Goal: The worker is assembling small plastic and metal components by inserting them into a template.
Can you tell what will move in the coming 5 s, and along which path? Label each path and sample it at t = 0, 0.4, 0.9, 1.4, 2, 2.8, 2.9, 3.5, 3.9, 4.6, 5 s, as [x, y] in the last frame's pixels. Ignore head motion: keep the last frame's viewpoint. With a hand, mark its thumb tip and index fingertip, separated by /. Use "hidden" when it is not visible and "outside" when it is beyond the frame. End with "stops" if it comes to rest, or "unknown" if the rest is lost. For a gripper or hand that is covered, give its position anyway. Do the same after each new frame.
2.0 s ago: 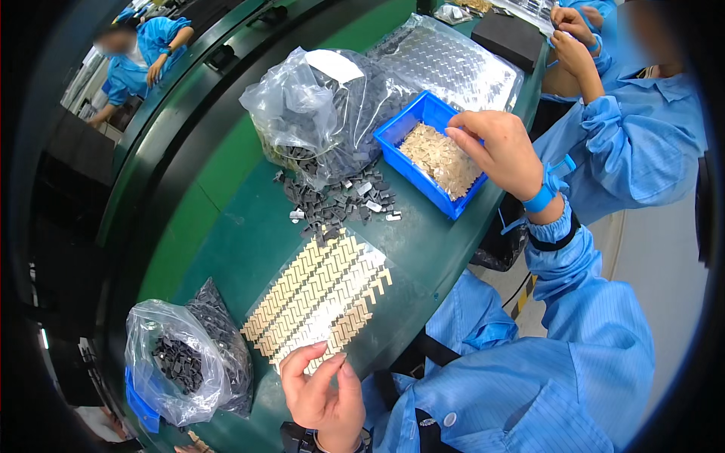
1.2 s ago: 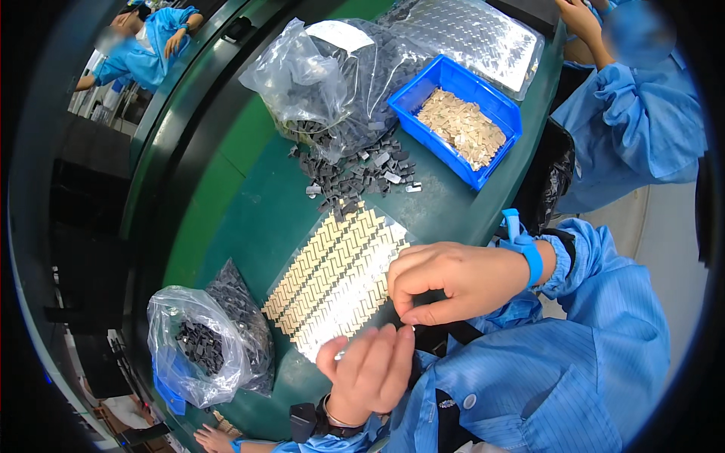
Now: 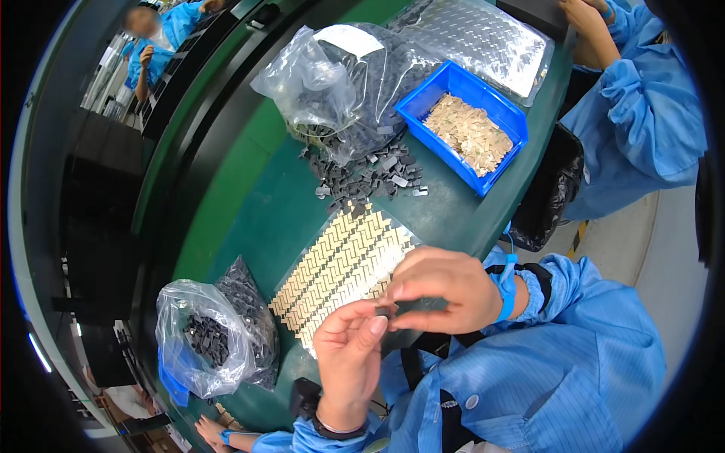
small black plastic part: [383, 311] [372, 331] [376, 329] [362, 325] [361, 326] [360, 329] [360, 329] [360, 328] [360, 330] [359, 329] [351, 336]
L-shaped adhesive strip: [387, 301] [373, 323] [358, 306] [370, 314] [365, 319] [364, 319] [364, 319] [367, 320] [367, 321] [367, 324] [360, 331]
left hand: [378, 324]/[371, 300] [385, 336]/[370, 294] [384, 345]/[376, 318] [367, 343]/[359, 319] [372, 338]/[359, 319] [372, 339]/[357, 320] [371, 339]/[357, 320] [369, 340]/[358, 320] [374, 341]/[360, 322] [367, 340]/[358, 322] [364, 342]/[348, 325]
right hand: [399, 324]/[391, 295] [399, 339]/[381, 322] [394, 336]/[364, 301] [386, 327]/[376, 313] [379, 326]/[378, 323] [376, 331]/[382, 325] [376, 332]/[383, 324] [379, 330]/[383, 324] [377, 331]/[384, 326] [374, 334]/[383, 327] [373, 333]/[370, 315]

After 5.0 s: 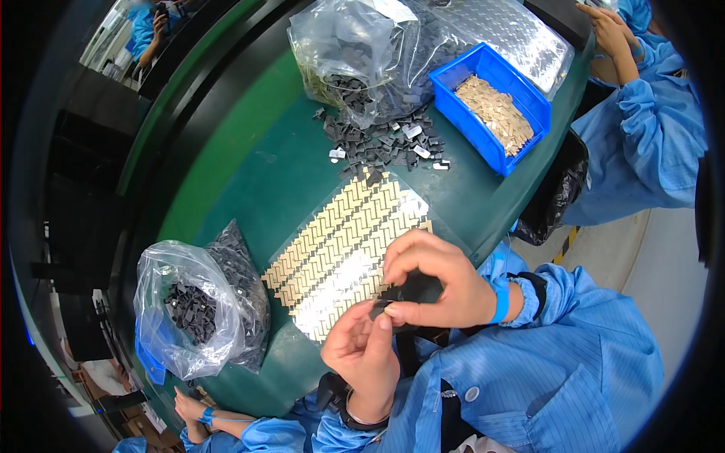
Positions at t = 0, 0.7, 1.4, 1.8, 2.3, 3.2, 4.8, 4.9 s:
small black plastic part: [381, 308] [397, 314] [393, 316] hidden hidden hidden hidden hidden
L-shaped adhesive strip: hidden hidden hidden hidden hidden [399, 249] [389, 297] [390, 297]
left hand: [383, 317]/[367, 298] [399, 316]/[383, 279] [375, 325]/[387, 304] [155, 363]/[139, 353] [395, 288]/[381, 254] [399, 283]/[388, 256] [383, 309]/[396, 303] [386, 307]/[399, 301]
right hand: [397, 307]/[395, 287] [405, 318]/[414, 308] [402, 328]/[412, 302] [441, 252]/[447, 243] [416, 283]/[407, 265] [413, 251]/[410, 244] [423, 283]/[418, 277] [423, 288]/[415, 281]

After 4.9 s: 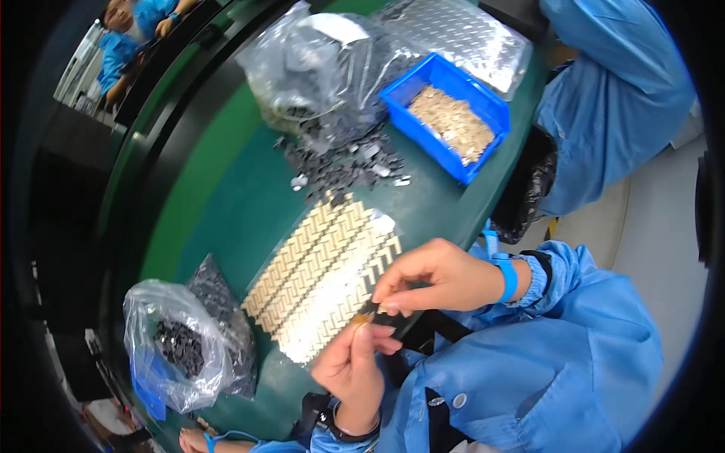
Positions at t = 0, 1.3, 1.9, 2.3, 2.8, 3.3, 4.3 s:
small black plastic part: [336, 198] [336, 198] [336, 198] [336, 198] [336, 198] [336, 198] [374, 309]
L-shaped adhesive strip: [362, 318] [371, 323] [377, 324] [343, 336] [415, 333] [418, 319] [395, 276]
left hand: [359, 329]/[372, 322] [362, 330]/[365, 320] [364, 333]/[369, 320] [341, 345]/[338, 336] [403, 352]/[411, 344] [404, 336]/[410, 326] [370, 322]/[361, 301]
right hand: [391, 307]/[383, 301] [385, 323]/[381, 317] [388, 322]/[383, 320] [465, 119]/[460, 114] [422, 296]/[418, 287] [424, 313]/[424, 302] [408, 286]/[403, 278]

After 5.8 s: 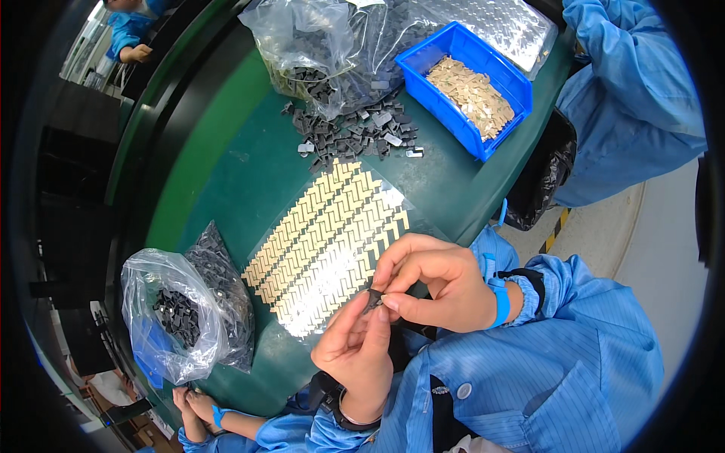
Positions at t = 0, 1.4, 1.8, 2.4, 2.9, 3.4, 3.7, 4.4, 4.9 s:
small black plastic part: [373, 300] [378, 304] [379, 302] [378, 303] [370, 319] [374, 374] [372, 381] [300, 353] hidden
L-shaped adhesive strip: [374, 292] [380, 295] [381, 293] [380, 297] [372, 308] hidden hidden hidden hidden
left hand: [380, 312]/[361, 290] [381, 314]/[364, 291] [382, 312]/[365, 289] [370, 313]/[362, 293] [374, 324]/[353, 298] [379, 359]/[346, 324] [380, 365]/[360, 335] [288, 370]/[281, 345] [206, 344]/[183, 329]
right hand: [388, 306]/[394, 297] [393, 303]/[403, 298] [388, 308]/[398, 297] [387, 311]/[397, 300] [389, 312]/[389, 296] [382, 364]/[388, 356] [378, 368]/[393, 361] [393, 316]/[408, 290] [394, 252]/[395, 241]

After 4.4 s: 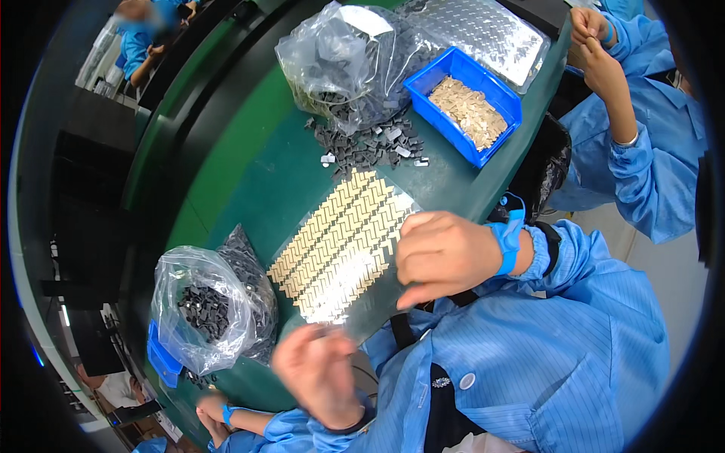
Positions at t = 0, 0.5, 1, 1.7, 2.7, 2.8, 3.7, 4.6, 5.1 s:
L-shaped adhesive strip: [389, 245] [389, 245] [383, 250] [374, 259] [371, 291] [372, 291] [375, 293] [374, 290] [328, 296]
left hand: [315, 352]/[309, 329] [233, 338]/[211, 325] [386, 289]/[373, 259] [388, 284]/[375, 256] [382, 305]/[382, 296] [381, 305]/[382, 297] [368, 302]/[368, 290] [378, 299]/[371, 287] [331, 308]/[328, 301]
right hand: [405, 300]/[416, 278] [403, 250]/[404, 240] [395, 276]/[393, 263] [396, 257]/[394, 252] [391, 299]/[392, 291] [391, 300]/[393, 292] [386, 293]/[383, 290] [384, 292]/[375, 289] [486, 88]/[483, 88]

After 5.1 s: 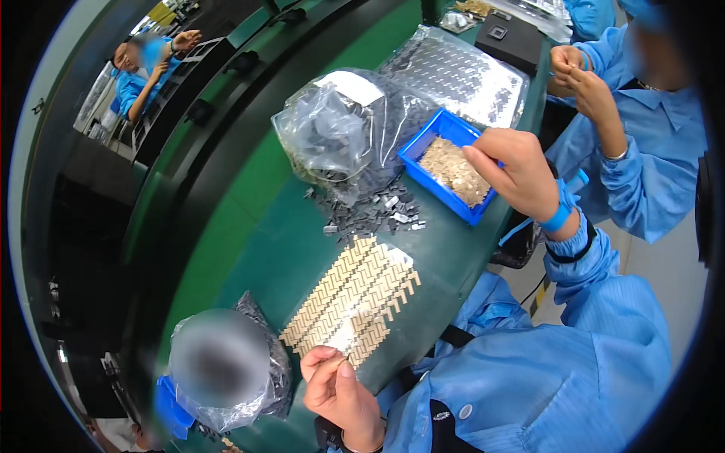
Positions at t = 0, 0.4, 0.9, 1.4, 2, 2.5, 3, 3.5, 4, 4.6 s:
small black plastic part: [343, 239] [343, 239] [343, 239] [343, 239] [359, 260] [391, 350] [382, 351] stops
L-shaped adhesive strip: [347, 356] [396, 353] [413, 350] [409, 263] [412, 255] [385, 343] [385, 339] [378, 342] stops
left hand: [349, 365]/[346, 359] [386, 360]/[391, 352] [404, 367]/[413, 358] [344, 258]/[330, 248] [357, 264]/[351, 260] [387, 370]/[377, 330] [384, 364]/[370, 343] [387, 358]/[369, 342] stops
right hand: [480, 152]/[478, 152] [463, 183]/[464, 179] [418, 347]/[415, 338] [424, 266]/[424, 260] [423, 267]/[423, 256] [408, 357]/[390, 340] [406, 356]/[391, 337] [392, 345]/[394, 345] [393, 349]/[397, 345] [393, 354]/[398, 348]

